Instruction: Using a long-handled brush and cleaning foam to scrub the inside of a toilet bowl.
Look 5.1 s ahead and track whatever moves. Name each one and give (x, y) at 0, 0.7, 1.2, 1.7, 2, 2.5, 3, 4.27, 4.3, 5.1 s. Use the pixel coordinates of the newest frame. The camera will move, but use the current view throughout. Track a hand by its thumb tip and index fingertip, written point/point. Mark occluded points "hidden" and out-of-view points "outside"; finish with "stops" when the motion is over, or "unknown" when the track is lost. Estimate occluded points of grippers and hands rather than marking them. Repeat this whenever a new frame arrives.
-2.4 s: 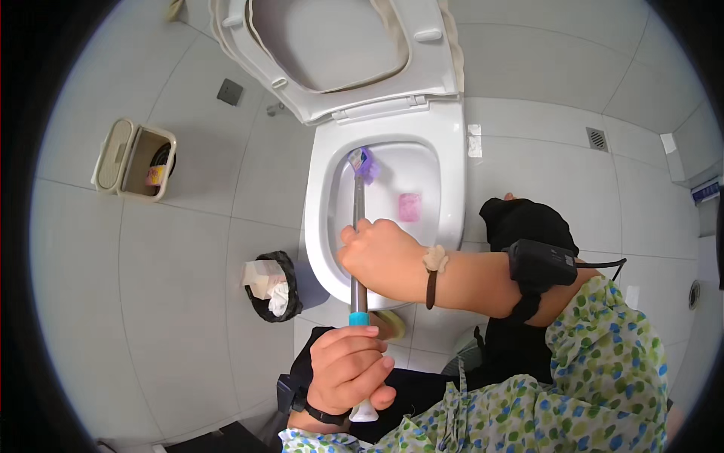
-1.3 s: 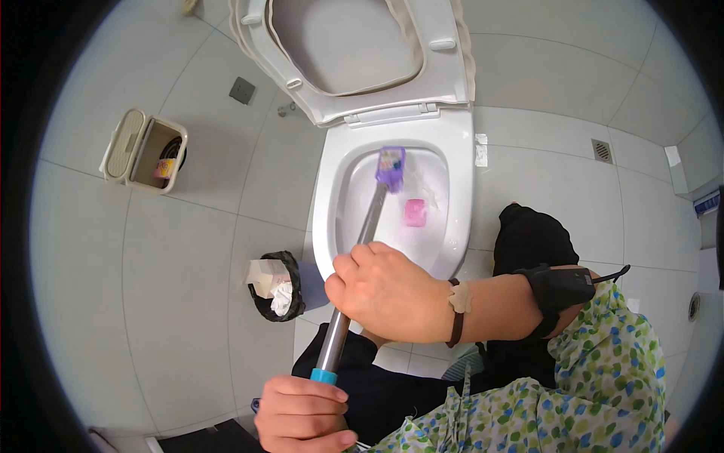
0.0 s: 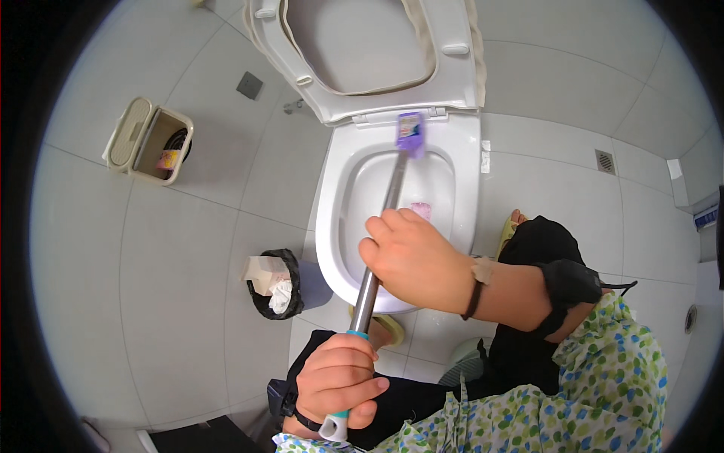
long-handled purple toilet brush: (391, 202) (411, 208) (454, 227) (530, 192) (507, 161) (490, 151) (470, 145) (396, 95) (397, 91) outside
left hand: (387, 405)/(385, 385) (489, 380)/(484, 366) (523, 349)/(552, 348) (503, 301)/(520, 294) (488, 298)/(498, 291) (465, 279)/(466, 277) (468, 275)/(472, 272) (453, 259)/(452, 260) (451, 259)/(450, 260) (449, 264)/(450, 263)
right hand: (383, 266)/(384, 257) (429, 255)/(420, 248) (504, 272)/(487, 259) (598, 256)/(592, 240) (585, 204)/(569, 176) (576, 192)/(558, 164) (552, 180)/(533, 154) (504, 127)/(474, 97) (504, 121)/(474, 91) (636, 111)/(619, 69)

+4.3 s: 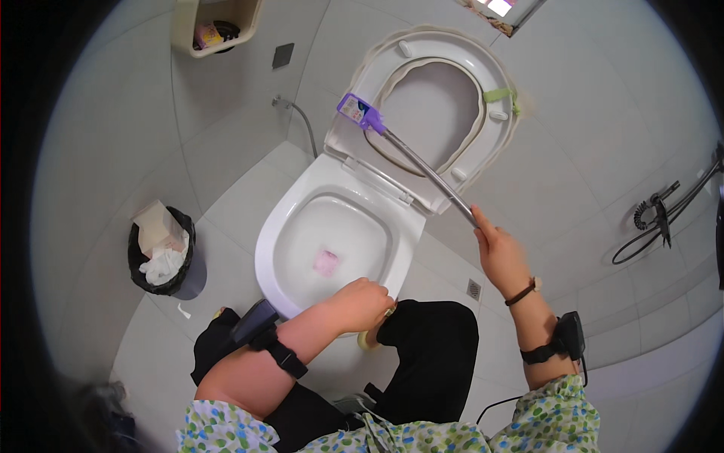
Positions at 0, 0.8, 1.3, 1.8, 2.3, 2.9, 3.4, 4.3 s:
long-handled purple toilet brush: (428, 172) (537, 181) (494, 241) (474, 270) (469, 278) (409, 209) (445, 242) (374, 256)
left hand: (383, 308)/(378, 309) (378, 312)/(375, 312) (376, 315)/(371, 316) (375, 318)/(367, 319) (374, 317)/(368, 318) (374, 311)/(372, 307) (378, 297)/(392, 275) (415, 299)/(401, 295)
right hand: (479, 233)/(475, 207) (556, 258)/(556, 237) (493, 314)/(504, 293) (479, 339)/(488, 319) (494, 334)/(498, 315) (456, 257)/(453, 237) (490, 292)/(487, 271) (444, 366)/(447, 327)

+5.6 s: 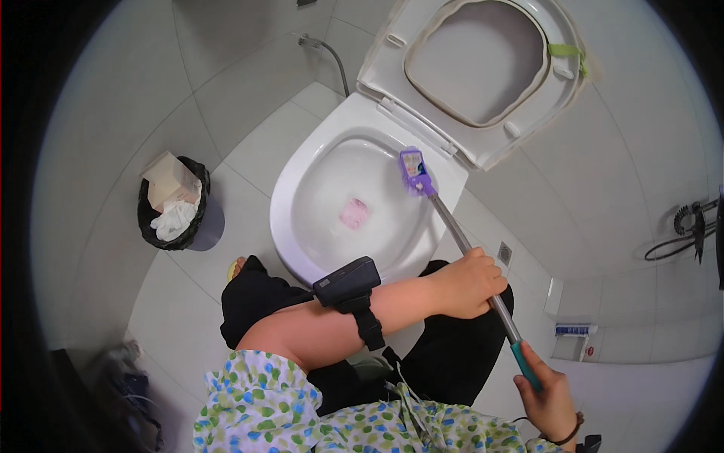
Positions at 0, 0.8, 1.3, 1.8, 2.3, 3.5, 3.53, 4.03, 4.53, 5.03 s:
long-handled purple toilet brush: (462, 240) (417, 178) (398, 215) (388, 227) (403, 234) (398, 266) (405, 262) (440, 234) (411, 295) (313, 335)
left hand: (487, 300)/(486, 293) (416, 205)/(414, 174) (359, 204)/(381, 201) (364, 281)/(359, 263) (406, 307)/(398, 295) outside outside unknown
right hand: (520, 378)/(528, 341) (398, 186)/(408, 168) (322, 230)/(329, 220) (308, 263)/(317, 250) (324, 263)/(339, 265) (323, 303)/(335, 294) (327, 295)/(338, 288) (387, 262)/(397, 263) (353, 338)/(363, 335) (253, 397)/(261, 393)

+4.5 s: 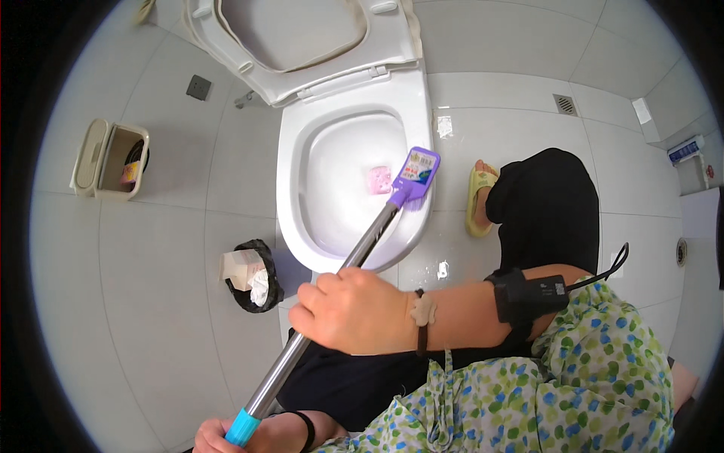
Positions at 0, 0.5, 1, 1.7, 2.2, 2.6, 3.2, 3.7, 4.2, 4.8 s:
long-handled purple toilet brush: (358, 256) (298, 327) (339, 253) (329, 177) (342, 168) (358, 192) (354, 189) (342, 189) (366, 214) (356, 191)
left hand: outside outside (179, 437)/(195, 389) (231, 212)/(259, 204) (253, 168)/(267, 169) (278, 288)/(309, 273) (296, 252)/(316, 240) (247, 251)/(282, 234) (352, 315)/(366, 304) (330, 272)/(349, 266)
right hand: (319, 320)/(322, 315) (284, 384)/(284, 380) (311, 304)/(307, 289) (294, 237)/(295, 226) (298, 207)/(300, 200) (324, 270)/(330, 262) (332, 253)/(335, 244) (301, 266)/(301, 250) (365, 285)/(363, 278) (350, 262)/(349, 252)

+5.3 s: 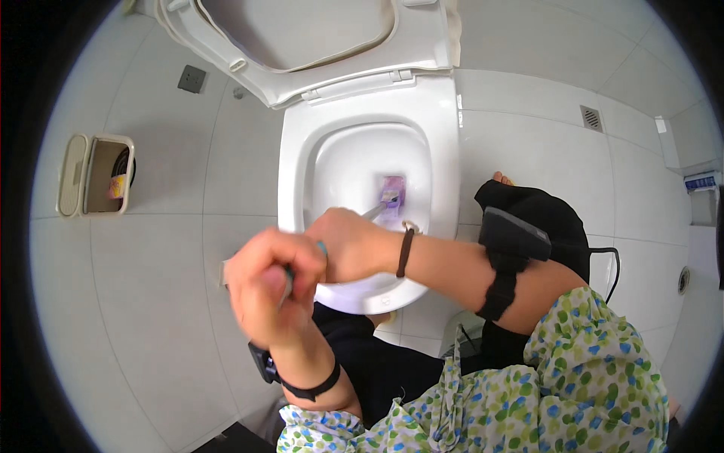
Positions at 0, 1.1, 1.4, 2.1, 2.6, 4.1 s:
long-handled purple toilet brush: (371, 214) (369, 249) (357, 251) (348, 287) (352, 226) hidden
left hand: (271, 277)/(307, 268) (328, 367)/(346, 352) (286, 377)/(309, 364) (258, 445)/(275, 435) (281, 314)/(303, 308) (249, 235)/(272, 198)
right hand: (304, 282)/(317, 266) (350, 327)/(348, 314) (319, 334)/(325, 318) (297, 376)/(305, 363) (324, 288)/(307, 265) outside

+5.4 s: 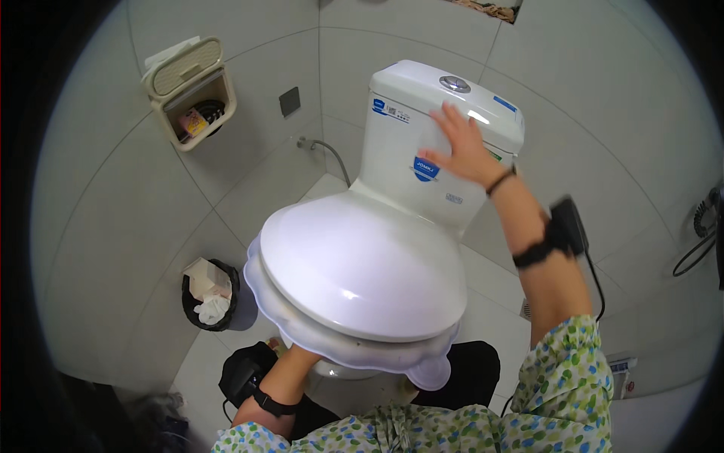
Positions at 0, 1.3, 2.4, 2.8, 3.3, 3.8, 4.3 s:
long-handled purple toilet brush: hidden (306, 335) (361, 314) (376, 307) (340, 317) (313, 389) (350, 339)
white toilet lid and seat with fabric cover: (362, 272) (436, 166) (436, 212) stops
left hand: (330, 307)/(341, 302) (230, 322)/(273, 328) (366, 336)/(364, 343) outside outside unknown
right hand: (422, 152)/(435, 112) (507, 130)/(534, 101) (345, 329)/(346, 325) (307, 330)/(328, 333) (276, 354)/(290, 349) (268, 446)/(274, 443) (304, 376)/(310, 371)

